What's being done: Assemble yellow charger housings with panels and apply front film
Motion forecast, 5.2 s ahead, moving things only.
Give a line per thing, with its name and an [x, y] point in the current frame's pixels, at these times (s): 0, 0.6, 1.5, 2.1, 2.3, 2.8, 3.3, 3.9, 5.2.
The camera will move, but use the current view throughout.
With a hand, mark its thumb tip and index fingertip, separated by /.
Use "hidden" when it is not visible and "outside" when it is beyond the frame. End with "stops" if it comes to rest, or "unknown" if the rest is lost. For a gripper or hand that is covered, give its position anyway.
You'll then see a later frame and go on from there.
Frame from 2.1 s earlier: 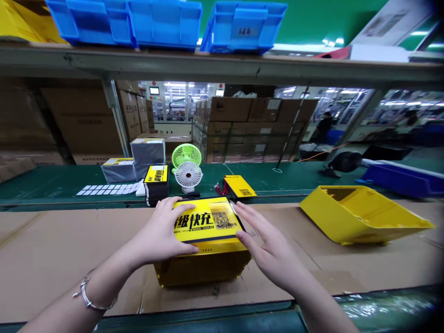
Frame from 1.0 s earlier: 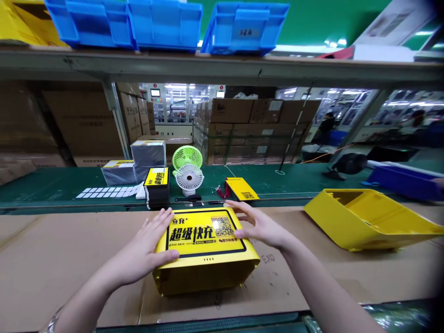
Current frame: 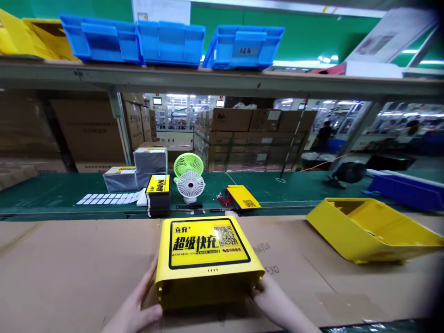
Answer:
yellow charger housing: [208, 264] [256, 247] [382, 230] [358, 230] stops
yellow QR code panel with wire: [243, 197] [243, 197] [243, 197] [241, 192] [241, 194] [237, 192] [237, 191] [237, 192] [171, 232]
left hand: [161, 299]/[160, 253] [206, 252]/[213, 245] [206, 262]/[208, 258] [209, 262]/[210, 261] [209, 263]/[210, 262] [207, 262]/[208, 261] [207, 262]/[208, 261] [205, 261]/[207, 260] [188, 260]/[200, 243]
right hand: [244, 286]/[235, 268] [235, 281]/[224, 259] [361, 228]/[361, 222] [245, 212]/[240, 202] [245, 211]/[240, 204] [244, 205]/[238, 201] [243, 205]/[237, 200] [241, 205]/[236, 202] [215, 252]/[205, 239]

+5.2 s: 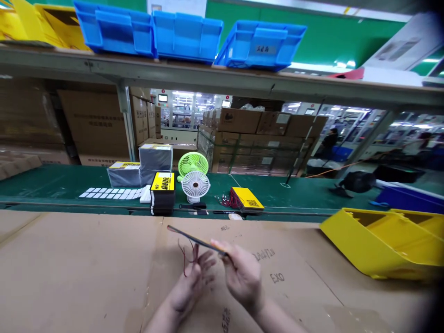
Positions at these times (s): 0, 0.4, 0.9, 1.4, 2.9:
yellow QR code panel with wire: [198, 242] [187, 251] [195, 258] [197, 256] [200, 257]
yellow QR code panel with wire: [199, 240] [187, 248] [197, 255] [201, 254] [250, 202]
left hand: [196, 264]/[207, 246] [184, 249]/[186, 234] [196, 259]/[192, 236] [196, 257]/[191, 234] [187, 250]/[201, 244]
right hand: [225, 257]/[216, 243] [202, 286]/[199, 258] [217, 299]/[209, 261] [221, 289]/[211, 260] [241, 208]/[245, 207]

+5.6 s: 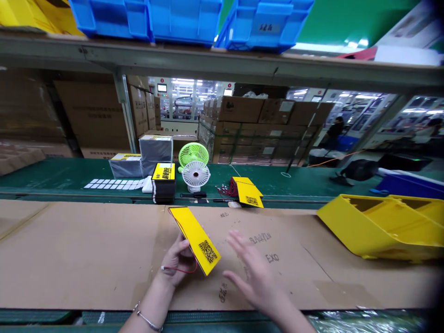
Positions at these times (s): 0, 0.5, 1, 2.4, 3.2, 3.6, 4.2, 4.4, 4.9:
yellow charger housing: hidden outside outside [51, 233] [191, 258] [208, 267] [225, 272] [226, 273] [227, 275]
yellow QR code panel with wire: [195, 240] [197, 229] [205, 228] [254, 220] [209, 204] [203, 206] [195, 225] [197, 228] [193, 229]
left hand: [189, 240]/[193, 222] [178, 225]/[179, 219] [181, 230]/[179, 223] [124, 223]/[110, 216] [171, 200]/[172, 195] [177, 208]/[181, 202] [180, 223]/[190, 215] [180, 225]/[190, 216] [185, 218]/[186, 224]
right hand: [231, 267]/[229, 238] [209, 245]/[202, 233] [219, 241]/[209, 232] [265, 233]/[267, 226] [225, 205]/[222, 199] [223, 209]/[219, 207] [213, 223]/[198, 214] [211, 220]/[213, 223] [192, 233]/[205, 235]

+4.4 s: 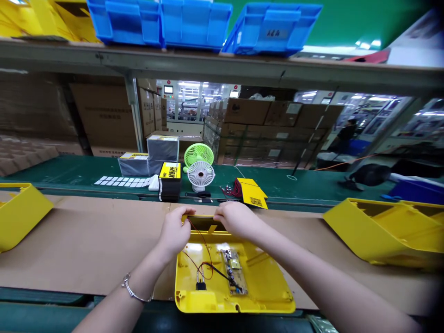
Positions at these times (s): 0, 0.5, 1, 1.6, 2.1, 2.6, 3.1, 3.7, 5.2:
yellow charger housing: [230, 266] [231, 267] [232, 267] [234, 272] [217, 243] [217, 242] [218, 242] [231, 246] [231, 246]
yellow QR code panel with wire: [203, 223] [200, 224] [201, 225] [218, 219] [216, 222] [216, 222] [217, 223] [232, 224] [232, 224]
yellow printed front film: [170, 170] [170, 170] [170, 170] [170, 170] [170, 170] [170, 170] [172, 172] [192, 231] [228, 278]
white backing paper with blue logos: hidden hidden hidden hidden hidden hidden hidden [192, 233] [226, 281]
left hand: [187, 220]/[196, 212] [192, 214]/[192, 220] [184, 220]/[189, 219] [182, 218]/[190, 220] [184, 256]/[198, 226] [194, 196]/[191, 199] [169, 188]/[169, 179] [184, 184]/[177, 168] [223, 252]/[251, 264]
right hand: [216, 217]/[218, 220] [199, 228]/[211, 230] [207, 235]/[203, 236] [247, 220]/[241, 218] [240, 245]/[236, 232] [229, 208]/[227, 204] [228, 212]/[227, 206] [245, 200]/[242, 199] [248, 224]/[244, 226]

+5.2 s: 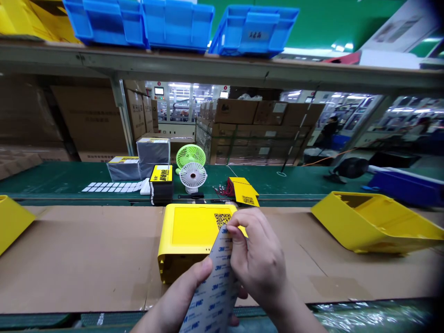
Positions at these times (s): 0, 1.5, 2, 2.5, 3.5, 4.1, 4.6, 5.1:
yellow printed front film: [214, 287] [186, 250] [161, 230] [188, 246] [211, 225] [211, 225] [206, 226] [206, 224]
white backing paper with blue logos: [214, 289] [215, 265] hidden hidden hidden hidden hidden hidden
left hand: [210, 258]/[239, 267] [166, 221]/[210, 219] [131, 204]/[167, 189] [153, 216]/[181, 197] [205, 254]/[204, 213] [195, 244]/[195, 208] [205, 236]/[195, 207] [201, 237]/[195, 207]
right hand: [235, 227]/[230, 229] [259, 262]/[256, 269] unknown

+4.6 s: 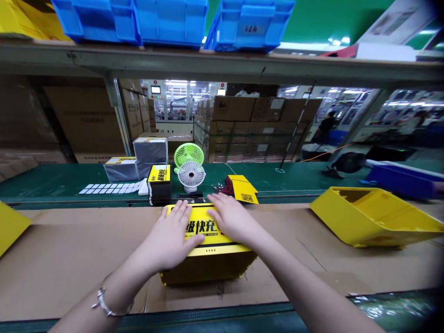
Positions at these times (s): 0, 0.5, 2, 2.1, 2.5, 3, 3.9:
yellow charger housing: [207, 252] [207, 252] [301, 218] [307, 218] [340, 211] [356, 208] [356, 208]
yellow QR code panel with wire: [245, 191] [245, 191] [245, 191] [245, 191] [245, 191] [245, 191] [203, 227]
left hand: [203, 236]/[193, 207] [199, 238]/[193, 207] [215, 249]/[220, 248] [214, 249]/[218, 248] [211, 248]/[212, 249] [216, 250]/[216, 251] [186, 234]/[209, 232]
right hand: [209, 211]/[207, 199] [216, 228]/[217, 204] [270, 244]/[266, 230] [276, 241]/[272, 228] [318, 235]/[315, 221] [284, 206]/[286, 206] [212, 272]/[203, 245]

